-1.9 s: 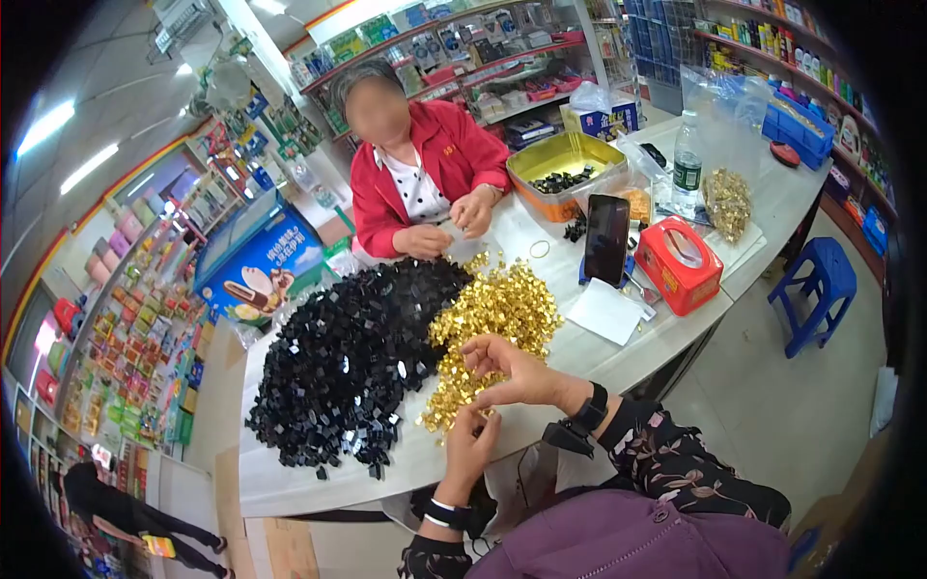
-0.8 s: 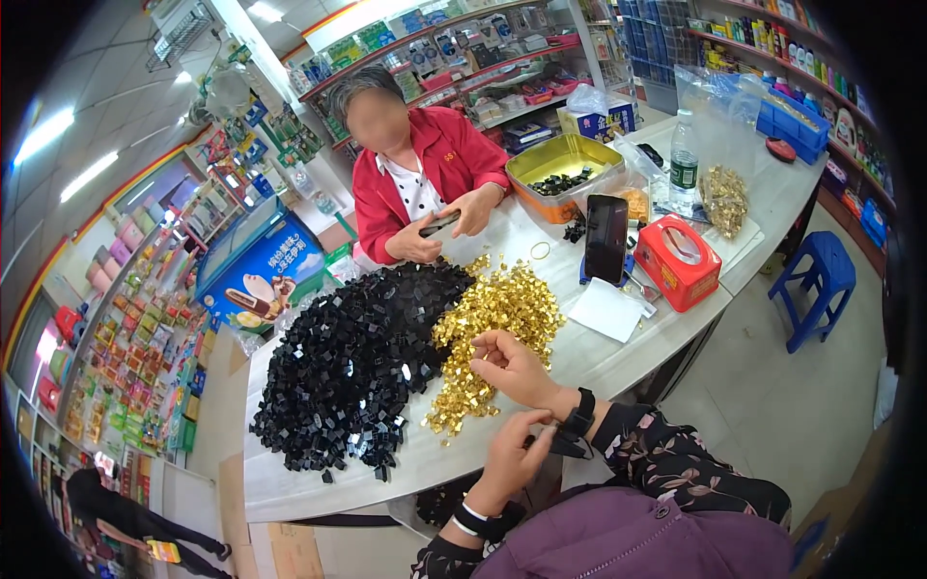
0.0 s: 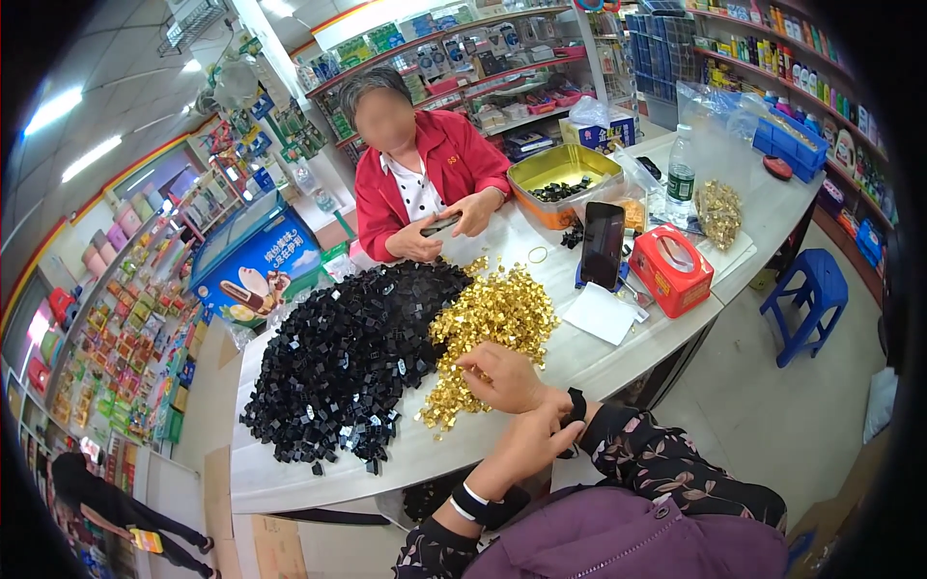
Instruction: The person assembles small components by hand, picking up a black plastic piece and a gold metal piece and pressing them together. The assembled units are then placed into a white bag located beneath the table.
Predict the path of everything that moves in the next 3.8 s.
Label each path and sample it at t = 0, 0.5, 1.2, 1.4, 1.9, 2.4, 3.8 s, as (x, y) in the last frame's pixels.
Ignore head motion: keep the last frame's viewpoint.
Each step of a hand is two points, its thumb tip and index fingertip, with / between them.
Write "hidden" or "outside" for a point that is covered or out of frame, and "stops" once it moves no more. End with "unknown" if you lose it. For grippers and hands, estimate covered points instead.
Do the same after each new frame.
left hand: (576, 423)/(563, 415) (577, 430)/(563, 412) (573, 450)/(573, 437) (561, 435)/(561, 423) (576, 450)/(578, 444) (547, 437)/(549, 442) (531, 443)/(544, 439)
right hand: (469, 374)/(465, 363) (464, 385)/(462, 379) (460, 397)/(454, 393) (463, 393)/(458, 389) (459, 404)/(455, 400) (460, 405)/(453, 403) unknown

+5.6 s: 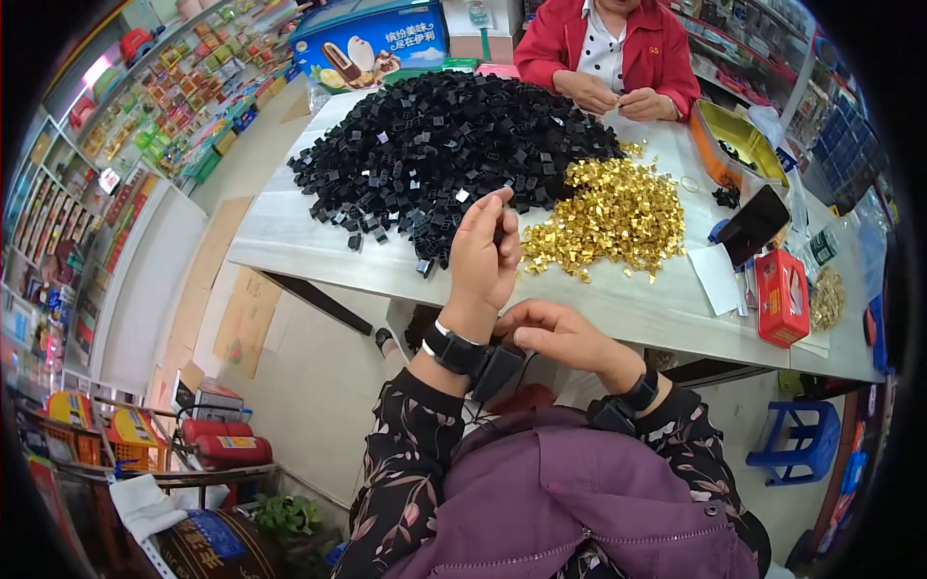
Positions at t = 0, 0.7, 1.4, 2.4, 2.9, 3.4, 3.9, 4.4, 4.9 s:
left hand: (494, 199)/(510, 194) (533, 213)/(545, 210) (549, 237)/(562, 234) (379, 250)/(415, 249) (640, 439)/(634, 434) (636, 470)/(637, 456) (633, 462)/(634, 449) (560, 444)/(574, 431) (538, 350)/(554, 336)
right hand: (516, 334)/(508, 326) (513, 394)/(498, 372) (543, 387)/(513, 374) (513, 407)/(495, 389) (502, 405)/(483, 400) (516, 402)/(490, 395) (504, 396)/(477, 390) (507, 343)/(505, 333) (468, 457)/(469, 446)

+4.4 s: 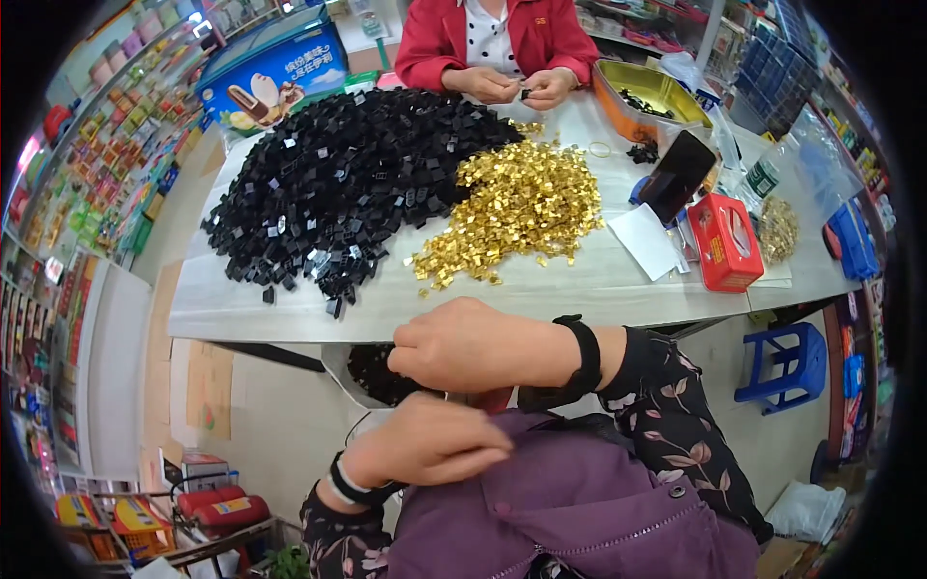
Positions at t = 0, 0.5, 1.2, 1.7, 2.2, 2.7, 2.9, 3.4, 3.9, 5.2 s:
small black plastic piece: hidden hidden hidden hidden hidden hidden hidden hidden (408, 256) (430, 274)
left hand: (498, 461)/(508, 447) (453, 371)/(468, 352) (535, 416)/(565, 396) (538, 386)/(562, 370) (393, 311)/(399, 304) (383, 279)/(374, 256) (389, 259)/(386, 253) (403, 250)/(393, 242) (416, 260)/(413, 245) (439, 280)/(437, 261)
right hand: (421, 370)/(418, 360) (402, 494)/(400, 483) (436, 576)/(435, 560) (424, 545)/(418, 529) (452, 252)/(447, 244) (449, 288)/(446, 280) (455, 281)/(456, 276) (458, 254)/(461, 251) (458, 242)/(459, 241) (450, 262)/(451, 270)

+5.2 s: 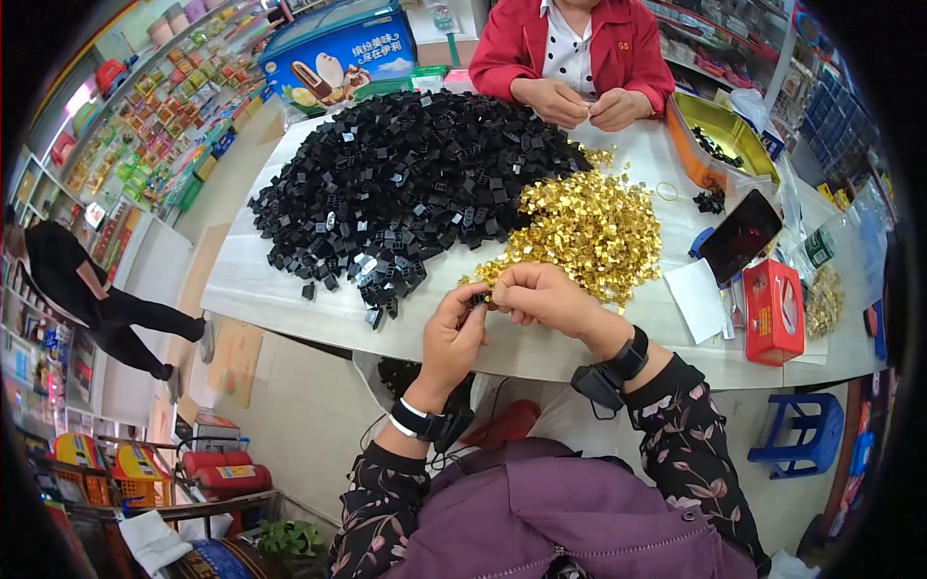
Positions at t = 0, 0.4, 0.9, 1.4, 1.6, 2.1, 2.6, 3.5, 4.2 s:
small black plastic piece: (477, 300) (482, 302) (467, 287) (461, 295) (480, 297) (487, 297) (485, 294) (485, 305) (445, 293)
small gold metal piece: (488, 297) (491, 299) (475, 283) (466, 293) (480, 301) hidden hidden hidden (452, 287)
small gold metal piece: hidden hidden hidden hidden hidden (495, 290) (491, 290) (492, 300) (443, 289)
left hand: (484, 308)/(485, 287) (489, 311)/(491, 291) (473, 296)/(474, 281) (477, 298)/(472, 283) (482, 300)/(479, 283) (491, 307)/(491, 288) (492, 304)/(491, 286) (489, 312)/(492, 295) (448, 296)/(451, 281)
right hand: (499, 294)/(498, 301) (496, 295)/(503, 302) (497, 303)/(509, 301) (510, 290)/(518, 286) (510, 283)/(512, 285) (502, 288)/(502, 290) (511, 276)/(515, 270) (496, 299)/(502, 303) (506, 301)/(508, 291)

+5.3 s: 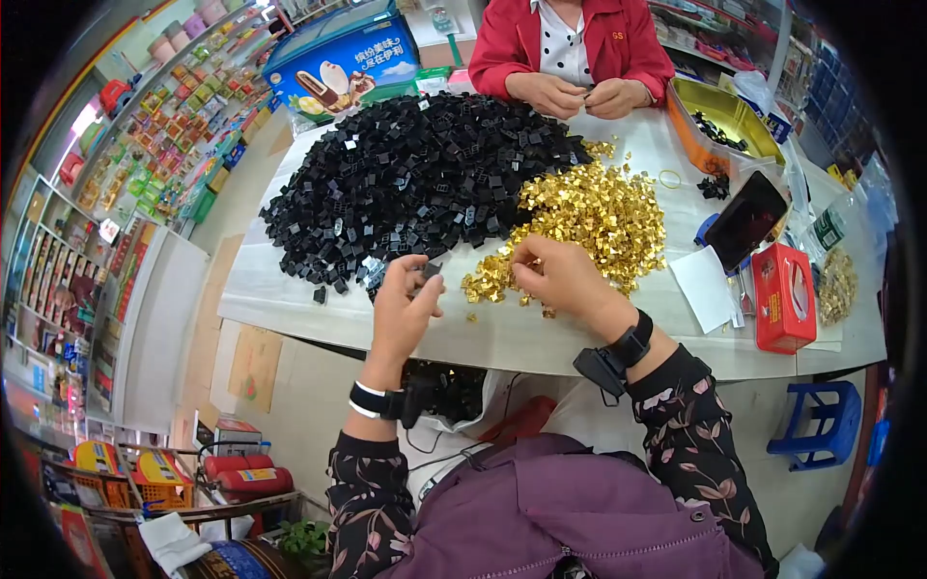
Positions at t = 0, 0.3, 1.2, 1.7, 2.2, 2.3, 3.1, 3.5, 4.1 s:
small black plastic piece: (430, 269) (484, 285) (497, 290) (498, 296) (474, 297) (476, 299) (500, 299) stops
small gold metal piece: hidden (505, 260) (503, 287) (506, 293) (483, 294) (485, 294) hidden hidden hidden
left hand: (438, 282)/(427, 264) (488, 291)/(486, 277) (501, 298)/(503, 278) (502, 301)/(506, 280) (491, 296)/(485, 272) (497, 298)/(489, 272) (508, 305)/(505, 274) (504, 303)/(502, 278) (500, 305)/(500, 285)
right hand: (518, 268)/(521, 264) (514, 268)/(514, 260) (511, 281)/(506, 278) (509, 291)/(518, 294) (525, 307)/(526, 294) (526, 305)/(526, 295) (507, 289)/(511, 292) (505, 282)/(505, 287) (511, 285)/(511, 294)

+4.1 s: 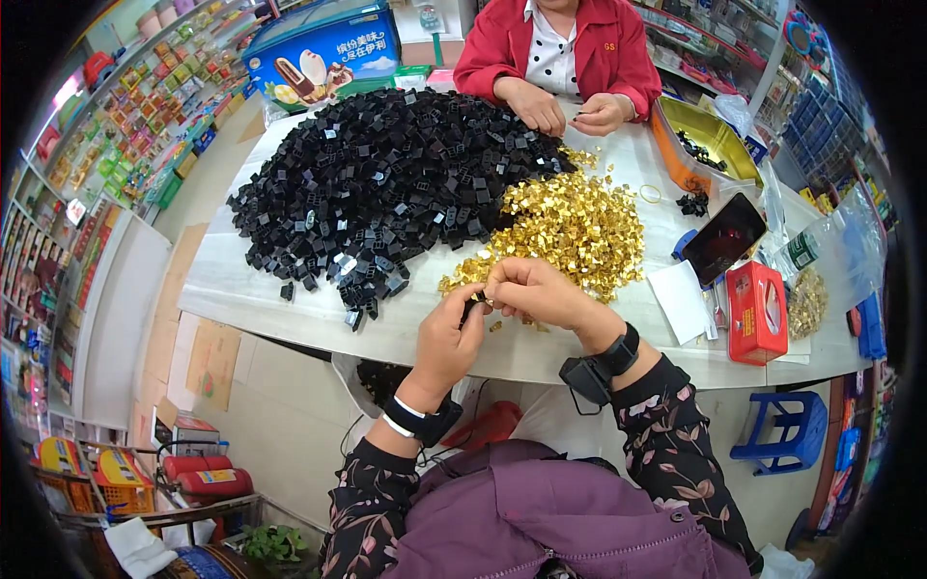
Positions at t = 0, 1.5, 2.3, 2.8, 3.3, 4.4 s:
small black plastic piece: (474, 300) (371, 372) hidden hidden hidden hidden
small black plastic piece: (353, 318) (353, 318) (350, 320) (326, 321) (420, 326) (470, 311)
small gold metal piece: (481, 297) (372, 365) hidden hidden hidden hidden
left hand: (480, 309)/(481, 288) (357, 356)/(379, 349) (365, 330)/(352, 324) (348, 319)/(334, 316) (433, 326)/(417, 315) (479, 316)/(479, 298)
right hand: (494, 289)/(493, 298) (501, 318)/(503, 309) (499, 313)/(502, 305) (492, 295)/(492, 289) (498, 283)/(505, 281) (495, 298)/(502, 291)

